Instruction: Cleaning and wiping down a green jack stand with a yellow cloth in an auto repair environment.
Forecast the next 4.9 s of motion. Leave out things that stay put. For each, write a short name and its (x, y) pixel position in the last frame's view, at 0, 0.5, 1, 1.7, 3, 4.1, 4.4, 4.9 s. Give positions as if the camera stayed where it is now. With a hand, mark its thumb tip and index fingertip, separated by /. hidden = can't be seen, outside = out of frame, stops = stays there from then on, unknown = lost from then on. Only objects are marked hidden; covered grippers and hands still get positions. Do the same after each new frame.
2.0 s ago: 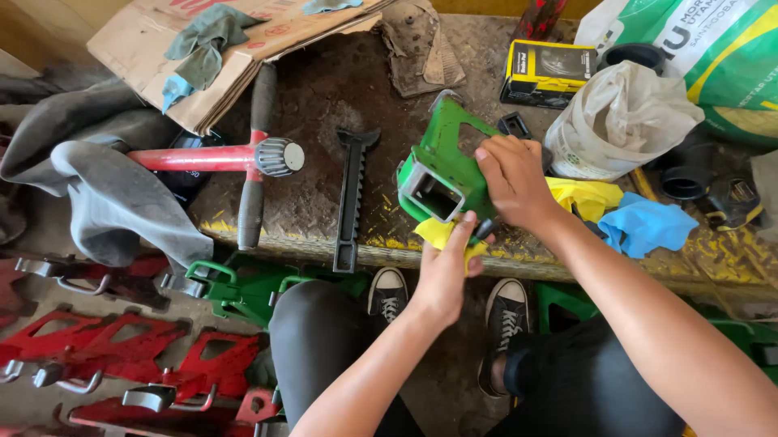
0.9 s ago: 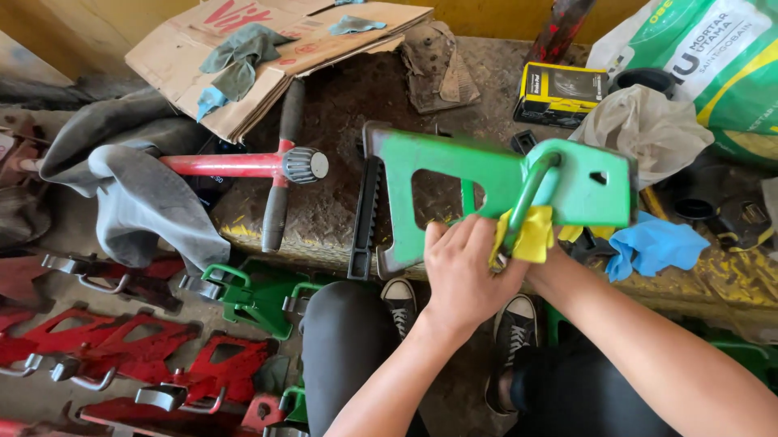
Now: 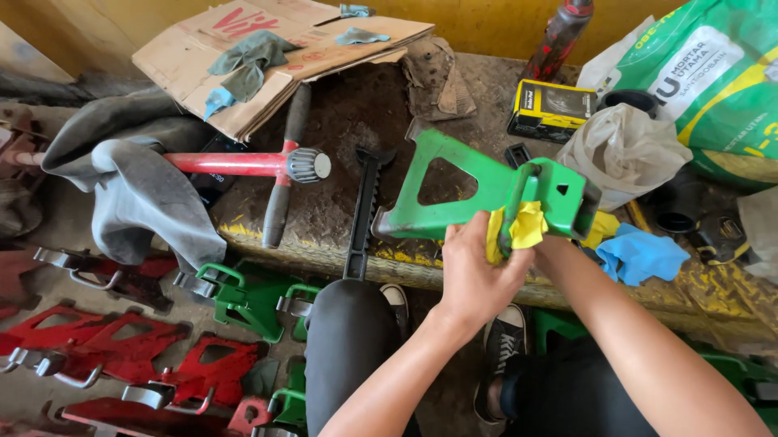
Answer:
green jack stand: (492, 192) (501, 196) (518, 208) (526, 218) (514, 215) stops
yellow cloth: (519, 228) (520, 226) (557, 261) (466, 140) (502, 166) (457, 144) (464, 147) (512, 181)
left hand: (526, 243)/(508, 230) (525, 238)/(513, 228) (583, 272)/(551, 262) (461, 151)/(464, 126) (479, 199)/(505, 171) (445, 163)/(463, 137) (453, 168)/(470, 146) (501, 205)/(525, 178)
right hand: (508, 193)/(499, 201) (594, 138)/(539, 150) (537, 226)/(555, 208) (561, 244)/(566, 221) (561, 252)/(563, 223) (557, 248)/(561, 221) stops

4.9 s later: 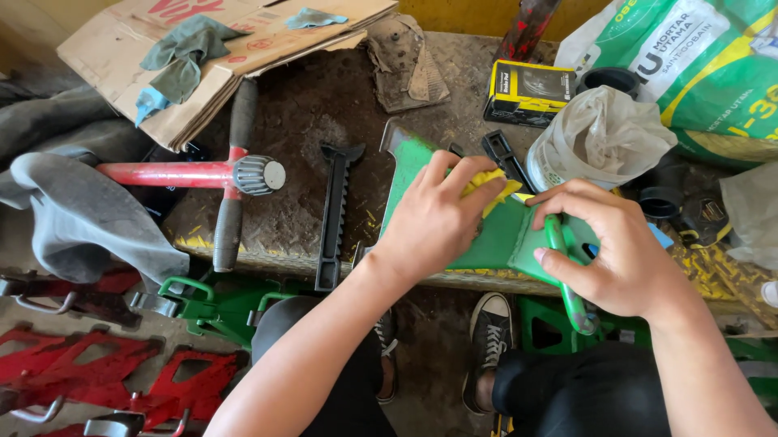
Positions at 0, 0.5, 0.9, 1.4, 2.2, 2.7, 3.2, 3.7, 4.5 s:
yellow cloth: (490, 187) (500, 206) (489, 217) (466, 241) (458, 246) (426, 243) (408, 172) (410, 155) (414, 148)
left hand: (479, 214)/(504, 183) (485, 236)/(508, 221) (477, 244)/(497, 231) (454, 261)/(470, 249) (444, 271)/(460, 256) (418, 262)/(425, 247) (414, 175)/(417, 158) (413, 156)/(416, 134) (424, 157)/(429, 137)

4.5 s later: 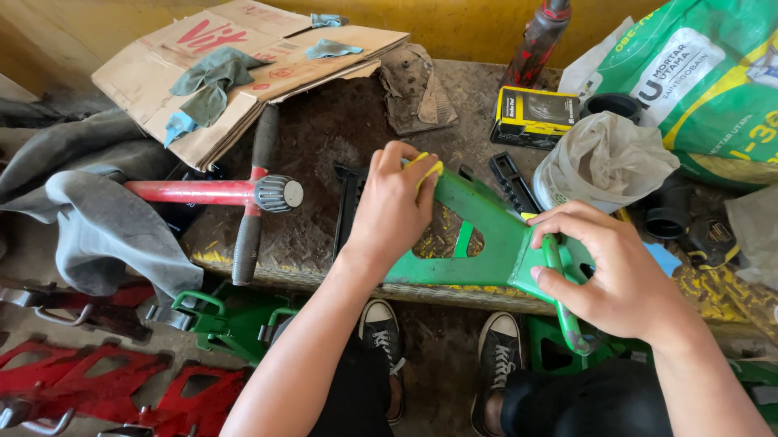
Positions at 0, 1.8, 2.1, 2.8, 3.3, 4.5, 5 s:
left hand: (432, 177)/(437, 159) (411, 175)/(415, 155) (409, 176)/(416, 156) (413, 175)/(416, 156) (420, 173)/(414, 155) stops

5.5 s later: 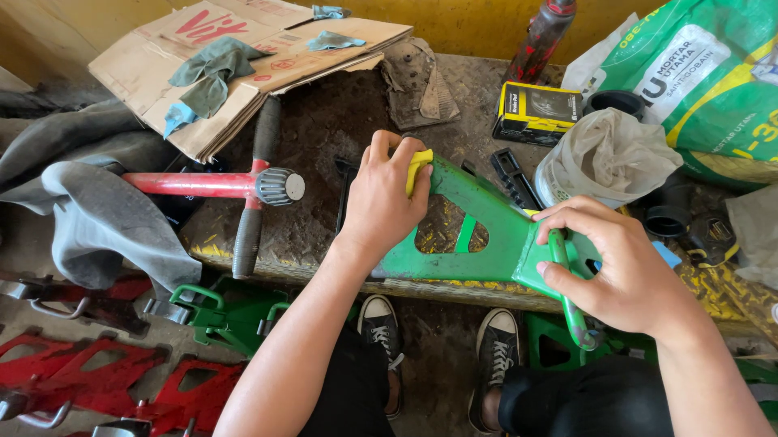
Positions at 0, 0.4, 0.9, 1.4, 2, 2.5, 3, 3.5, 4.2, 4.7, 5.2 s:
yellow cloth: (418, 166) (419, 166) (415, 165) (417, 157) (414, 159) (410, 159) (481, 211) (442, 180) (461, 193) (445, 178) (469, 196)
left hand: (426, 171)/(421, 152) (427, 172)/(421, 152) (420, 170)/(420, 155) (414, 170)/(420, 141) (410, 171)/(423, 146) (406, 167)/(415, 144) (470, 223)/(490, 196) (442, 193)/(453, 170) (452, 209)/(465, 183) (439, 190)/(450, 167) (465, 212)/(479, 181)

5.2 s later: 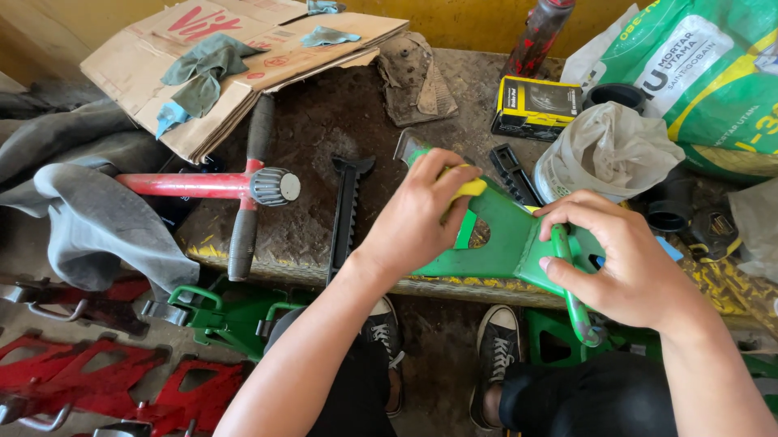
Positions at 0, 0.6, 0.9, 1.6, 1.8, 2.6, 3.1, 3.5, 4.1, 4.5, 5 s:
yellow cloth: (468, 188) (466, 193) (472, 198) (472, 200) (472, 200) (472, 203) (473, 206) (473, 206) (471, 209) stops
left hand: (464, 205)/(478, 174) (465, 207)/(477, 176) (468, 212)/(482, 182) (468, 214)/(484, 184) (467, 214)/(483, 185) (470, 217)/(484, 189) (472, 221)/(486, 191) (471, 223)/(484, 194) (471, 224)/(484, 196) stops

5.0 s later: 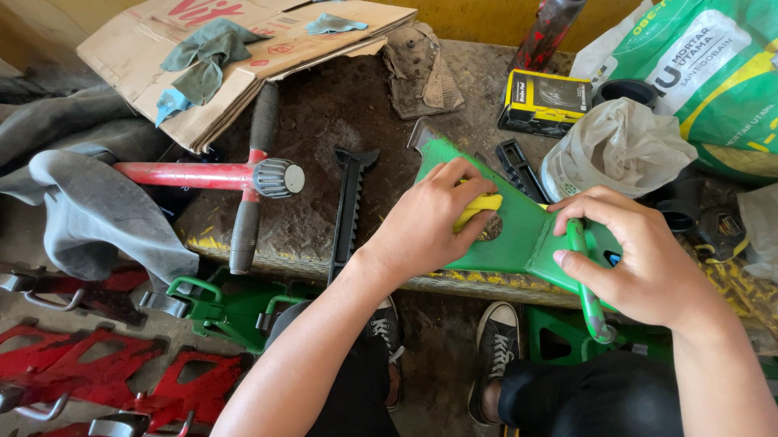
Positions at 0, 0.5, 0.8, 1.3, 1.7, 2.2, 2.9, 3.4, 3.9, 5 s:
yellow cloth: (480, 205) (480, 205) (480, 206) (469, 194) (482, 192) (504, 191) (519, 198) (444, 144) (471, 160) (415, 122)
left hand: (487, 220)/(491, 193) (486, 220)/(490, 192) (486, 221)/(489, 194) (471, 210)/(476, 185) (483, 211)/(495, 182) (492, 207)/(513, 162) (503, 211)/(529, 184) (436, 153)/(447, 133) (463, 174)/(478, 153) (410, 136)/(418, 109)

